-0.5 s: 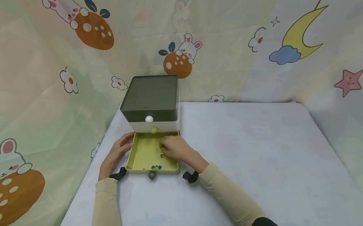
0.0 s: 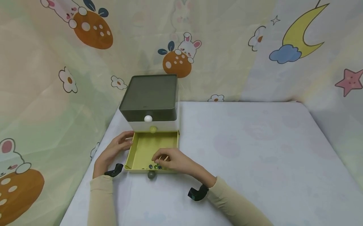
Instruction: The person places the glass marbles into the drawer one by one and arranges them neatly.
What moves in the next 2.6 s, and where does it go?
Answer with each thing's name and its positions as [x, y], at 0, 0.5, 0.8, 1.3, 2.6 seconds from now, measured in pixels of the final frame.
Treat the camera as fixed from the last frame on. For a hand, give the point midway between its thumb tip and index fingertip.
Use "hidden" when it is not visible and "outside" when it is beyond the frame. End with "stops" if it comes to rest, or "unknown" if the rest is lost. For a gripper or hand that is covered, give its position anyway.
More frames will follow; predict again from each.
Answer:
yellow-green drawer with dark knob: [153, 153] [153, 153] [153, 153] [153, 152] [154, 143]
left hand: [134, 138] [120, 119] [117, 109] [124, 100] [124, 102]
right hand: [155, 163] [152, 178] [152, 187] [151, 184] [152, 157]

